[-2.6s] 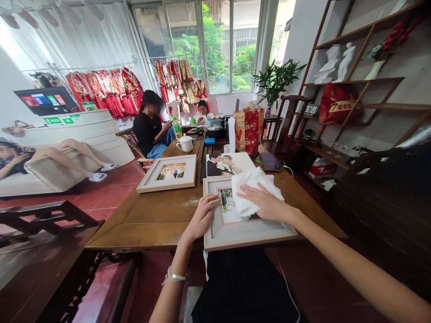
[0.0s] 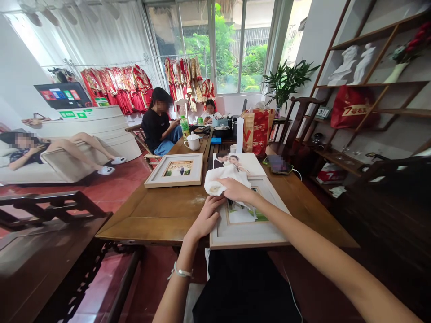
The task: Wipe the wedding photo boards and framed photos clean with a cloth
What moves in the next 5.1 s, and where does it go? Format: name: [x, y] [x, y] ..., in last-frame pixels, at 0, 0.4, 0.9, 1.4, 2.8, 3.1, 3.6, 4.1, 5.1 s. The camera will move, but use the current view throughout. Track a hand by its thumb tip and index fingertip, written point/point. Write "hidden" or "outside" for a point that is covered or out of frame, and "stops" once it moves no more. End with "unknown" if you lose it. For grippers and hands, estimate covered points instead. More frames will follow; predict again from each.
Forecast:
white cleaning cloth: [226, 180] [260, 185] [242, 202] [263, 196] [268, 221] [279, 203] [259, 215] [283, 201] [282, 198]
left hand: [216, 215]/[230, 200] [216, 214]/[229, 200] [219, 208]/[223, 191] [217, 208]/[226, 193] [217, 211]/[230, 198] [220, 208]/[230, 198] [219, 209]/[229, 198] [217, 211]/[229, 197] [217, 211]/[230, 201]
right hand: [227, 191]/[213, 183] [263, 200]/[247, 186] [244, 226]/[224, 204] [264, 218]/[243, 197] [290, 249]/[249, 224] [292, 223]/[269, 206] [277, 240]/[240, 218] [295, 221]/[267, 200] [291, 217]/[266, 198]

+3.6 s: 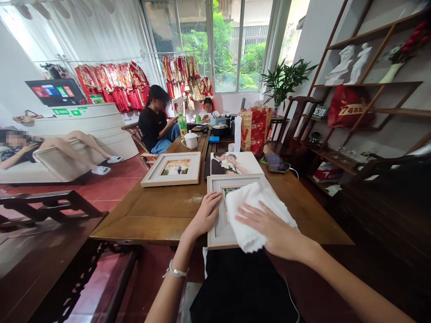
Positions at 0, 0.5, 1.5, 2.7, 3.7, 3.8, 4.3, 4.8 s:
white cleaning cloth: [257, 214] [280, 200] [280, 197] [245, 224] [234, 179] [233, 179] [245, 201] [279, 196]
right hand: [275, 240]/[238, 218] [292, 220]/[264, 199] [288, 216]/[263, 198] [243, 254]/[222, 225] [245, 194]/[223, 185] [245, 194]/[222, 187] [245, 221]/[226, 204] [285, 216]/[261, 198]

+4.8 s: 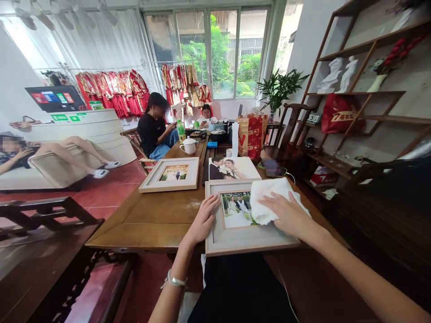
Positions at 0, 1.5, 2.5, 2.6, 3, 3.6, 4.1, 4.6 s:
white cleaning cloth: [276, 200] [283, 223] [268, 209] [262, 198] [229, 181] [228, 180] [229, 179] [242, 234]
right hand: [282, 220]/[259, 203] [298, 247]/[263, 227] [277, 234]/[247, 215] [271, 218]/[244, 203] [242, 193]/[218, 192] [233, 192]/[216, 195] [232, 192]/[215, 188] [242, 263]/[216, 239]

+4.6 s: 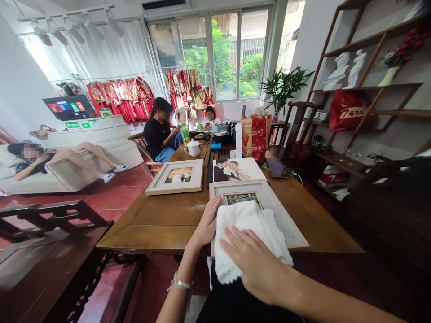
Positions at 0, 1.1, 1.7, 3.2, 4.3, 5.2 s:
white cleaning cloth: [248, 237] [280, 231] [250, 203] [253, 192] [275, 193] [243, 205]
right hand: [248, 266]/[221, 241] [286, 258]/[250, 234] [252, 225]/[230, 203] [257, 205]/[235, 195] [276, 206]/[258, 191] [247, 228]/[219, 209]

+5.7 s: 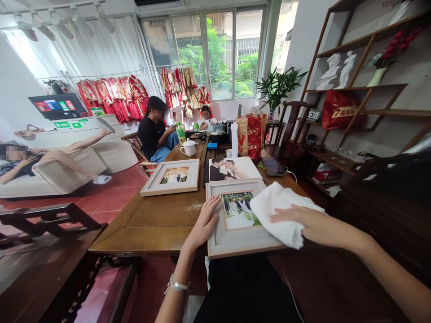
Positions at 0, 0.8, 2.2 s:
white cleaning cloth: [284, 213] [277, 224] hidden
left hand: [218, 214]/[222, 199] [217, 214]/[210, 195] [208, 215]/[198, 200]
right hand: [301, 228]/[269, 219] [308, 239]/[276, 238] unknown

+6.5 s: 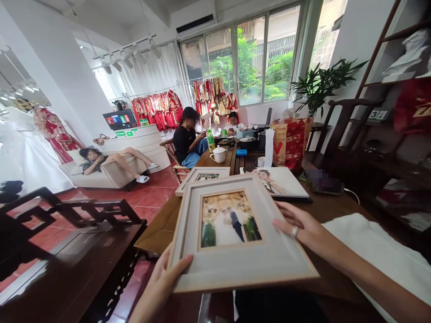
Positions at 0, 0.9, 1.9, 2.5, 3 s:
white cleaning cloth: [377, 260] [399, 272] [375, 270] [367, 266] [347, 246]
framed wedding photo with golden background: [232, 229] [285, 259] [299, 248] [292, 245] [296, 244]
left hand: [194, 252]/[189, 242] [251, 272]/[241, 259] [260, 255]/[252, 237] [254, 234]/[265, 221] [256, 239]/[268, 222]
right hand: [275, 219]/[268, 204] outside/[409, 266] [385, 295]/[366, 268] [377, 288]/[348, 256] [357, 268]/[334, 246]

